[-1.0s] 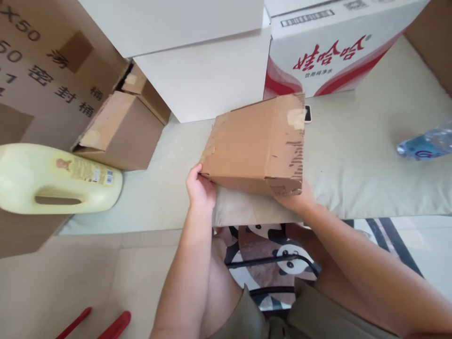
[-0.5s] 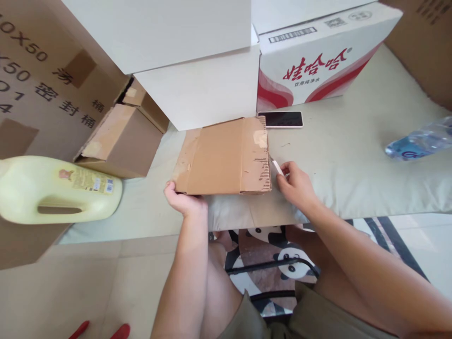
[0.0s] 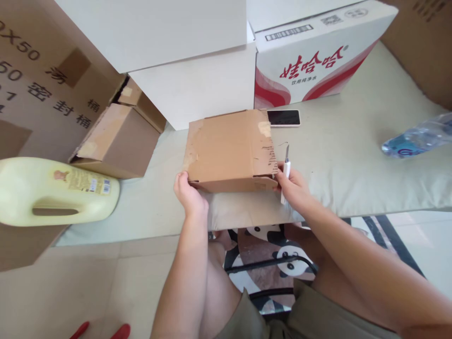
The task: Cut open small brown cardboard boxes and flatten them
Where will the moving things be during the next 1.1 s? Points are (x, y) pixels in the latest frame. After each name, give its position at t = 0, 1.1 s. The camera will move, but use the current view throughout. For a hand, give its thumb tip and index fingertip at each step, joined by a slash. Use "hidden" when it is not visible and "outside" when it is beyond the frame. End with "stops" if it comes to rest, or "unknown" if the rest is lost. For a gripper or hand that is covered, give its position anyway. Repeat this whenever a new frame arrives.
small brown cardboard box: (230, 151) (244, 159)
white utility knife: (285, 176) (303, 173)
left hand: (186, 172)/(186, 184) (200, 169)/(199, 178)
right hand: (272, 170)/(272, 176) (291, 160)/(291, 167)

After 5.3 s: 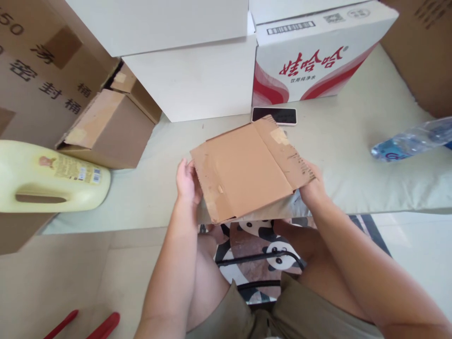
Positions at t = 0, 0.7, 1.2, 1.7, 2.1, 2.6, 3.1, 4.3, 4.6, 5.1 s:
small brown cardboard box: (249, 169) (246, 164) (248, 166) (246, 162) (248, 157) (234, 158) (237, 156) (238, 160) stops
left hand: (191, 156)/(206, 160) (201, 157)/(197, 166) (219, 208)/(216, 201) (228, 201)/(218, 183) (218, 181)/(212, 177) (193, 176)/(196, 181) unknown
right hand: (290, 167)/(287, 170) (279, 175)/(279, 164) (285, 169)/(278, 162) (285, 167)/(281, 154) (300, 166)/(299, 158) (270, 178)/(264, 171) (273, 174)/(272, 161) (270, 179)/(262, 176) stops

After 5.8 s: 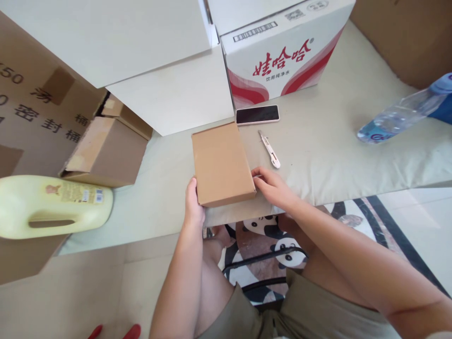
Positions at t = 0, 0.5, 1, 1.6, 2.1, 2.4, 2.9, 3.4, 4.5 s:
small brown cardboard box: (223, 164) (223, 164) (226, 156) (212, 156) (192, 167) (170, 174) (164, 177) (164, 177) (191, 167)
left hand: (194, 177)/(204, 177) (190, 178)/(205, 175) (202, 177)/(209, 175) (201, 185)/(198, 175) (184, 192)/(187, 185) (140, 200)/(162, 187) (118, 211)/(132, 202) (162, 208)/(141, 181) (161, 192)/(171, 191)
right hand: (254, 179)/(247, 179) (254, 180)/(246, 179) (259, 172)/(256, 160) (232, 187)/(228, 165) (215, 193)/(210, 174) (198, 204)/(194, 178) (198, 208)/(191, 189) (202, 208)/(194, 189) (224, 191)/(225, 164)

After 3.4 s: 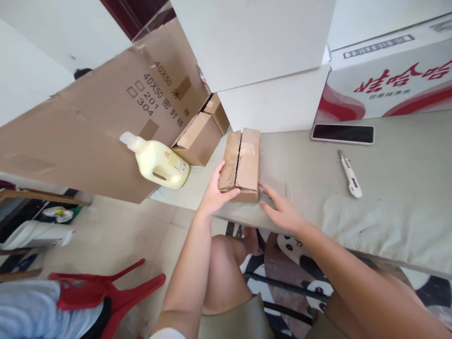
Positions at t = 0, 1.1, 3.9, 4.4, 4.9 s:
small brown cardboard box: (240, 165) (259, 164) (268, 183) (273, 172) hidden
left hand: (237, 189)/(224, 162) (232, 176)/(237, 178) unknown
right hand: (260, 202)/(256, 183) (290, 195)/(298, 170) (354, 174)/(313, 179) (324, 194)/(322, 194) unknown

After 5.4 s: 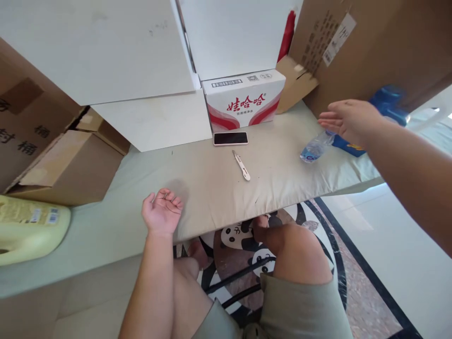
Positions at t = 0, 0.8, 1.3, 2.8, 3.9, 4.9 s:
white utility knife: (242, 166) (242, 166) (242, 166) (242, 166) (242, 166) (230, 164)
small brown cardboard box: (71, 168) (71, 168) (84, 162) (173, 171) (181, 187) (210, 195)
left hand: (154, 190)/(165, 194) (103, 222)/(105, 227) (84, 237)/(85, 242) (161, 193)/(175, 192) (159, 196)/(162, 185) (186, 209)/(193, 196)
right hand: (326, 109)/(329, 108) (91, 215)/(79, 210) (67, 210)/(70, 187) (212, 210)/(201, 197) (201, 224)/(184, 215) (235, 171)/(230, 162)

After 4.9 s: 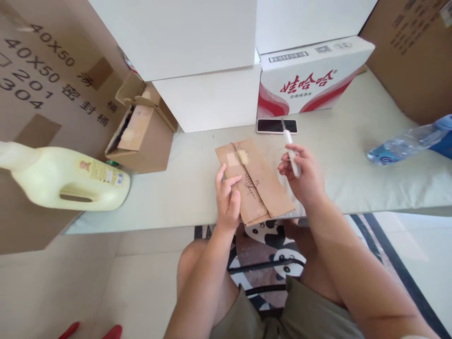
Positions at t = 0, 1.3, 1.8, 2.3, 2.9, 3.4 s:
white utility knife: (291, 151) (267, 177) (273, 169) (277, 164) (290, 164) (290, 164)
small brown cardboard box: (253, 182) (255, 183) (261, 183) (238, 170) (233, 175) (235, 177)
left hand: (236, 192)/(241, 180) (249, 195)/(251, 180) (244, 195)/(246, 181) (213, 178)/(214, 174) (188, 179)/(203, 175) (202, 180)/(206, 177)
right hand: (292, 159)/(286, 149) (258, 172)/(252, 168) unknown

